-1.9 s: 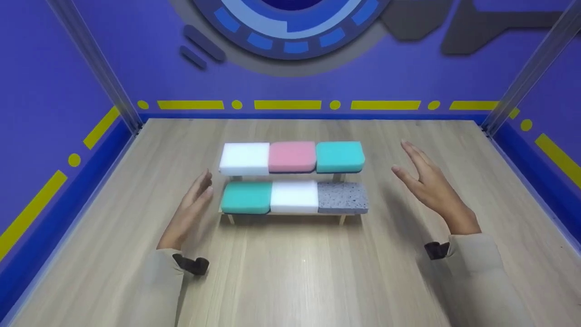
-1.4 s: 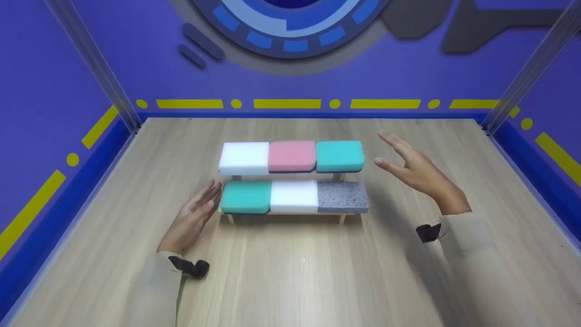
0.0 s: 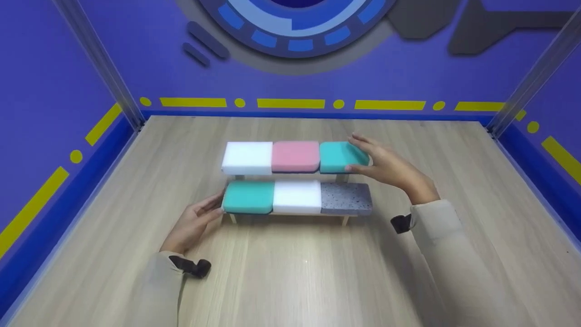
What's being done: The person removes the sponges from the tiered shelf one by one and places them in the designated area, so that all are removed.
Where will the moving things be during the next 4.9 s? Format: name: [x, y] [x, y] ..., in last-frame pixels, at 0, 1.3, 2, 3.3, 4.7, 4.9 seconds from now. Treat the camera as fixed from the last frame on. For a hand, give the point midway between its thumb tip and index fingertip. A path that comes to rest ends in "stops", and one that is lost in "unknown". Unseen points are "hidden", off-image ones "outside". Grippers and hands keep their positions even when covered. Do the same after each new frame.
teal sponge: [344, 156] [348, 157] [360, 155] [387, 159] [381, 179] [381, 180]
right hand: [349, 156] [352, 161] [366, 159] [394, 165] [388, 182] [388, 183]

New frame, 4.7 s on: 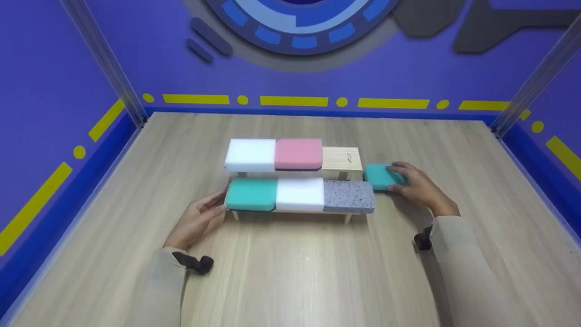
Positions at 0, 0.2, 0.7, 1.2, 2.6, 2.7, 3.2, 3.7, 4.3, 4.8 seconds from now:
right hand: [391, 181] [391, 182] [391, 182] [393, 174] [362, 146] [357, 146] [333, 149] [319, 154] [310, 157] [309, 158]

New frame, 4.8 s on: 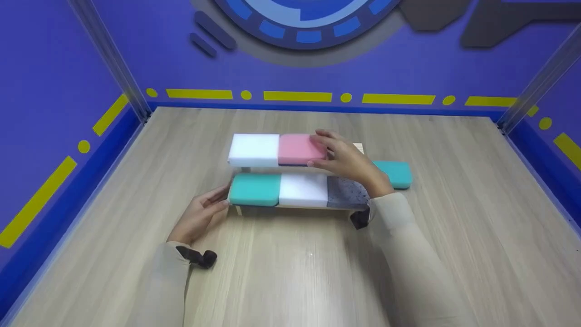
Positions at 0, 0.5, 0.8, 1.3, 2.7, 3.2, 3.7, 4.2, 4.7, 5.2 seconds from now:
pink sponge: [302, 150] [303, 149] [304, 149] [309, 148] [352, 146] [372, 147] [390, 149] [405, 152] [416, 155] [424, 158]
right hand: [313, 154] [313, 154] [315, 154] [320, 152] [362, 151] [382, 152] [399, 153] [415, 156] [425, 160] [433, 163]

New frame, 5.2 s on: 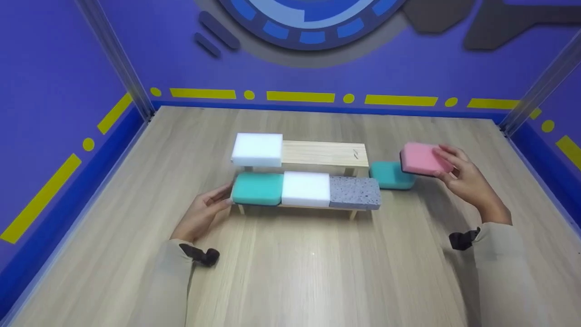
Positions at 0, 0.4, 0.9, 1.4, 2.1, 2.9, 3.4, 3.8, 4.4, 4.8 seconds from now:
pink sponge: [427, 159] [433, 162] [437, 167] [440, 168] [439, 175] [436, 178] stops
right hand: [435, 164] [441, 167] [446, 171] [448, 171] [447, 178] [445, 184] [443, 185] [442, 184] [445, 177] [444, 175]

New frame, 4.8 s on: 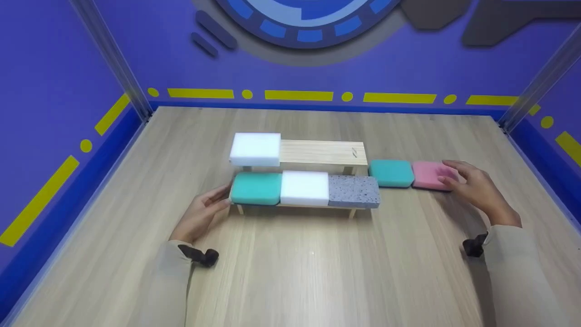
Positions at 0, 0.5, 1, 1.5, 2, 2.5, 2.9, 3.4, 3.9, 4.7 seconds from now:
right hand: [443, 173] [438, 169] [430, 162] [418, 156] [402, 152] [388, 149] [373, 146] [353, 145] [333, 145] [301, 143]

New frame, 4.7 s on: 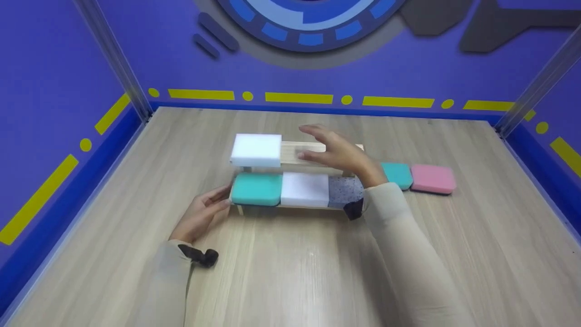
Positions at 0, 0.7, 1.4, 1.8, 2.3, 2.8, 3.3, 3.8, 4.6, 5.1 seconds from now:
white sponge: [256, 150] [256, 150] [256, 150] [256, 150] [256, 151] [258, 152] [261, 155] [266, 156] [281, 153] [296, 150]
right hand: [302, 145] [281, 151] [271, 155] [271, 155] [271, 157] [273, 158] [276, 161] [281, 162] [299, 159] [313, 156]

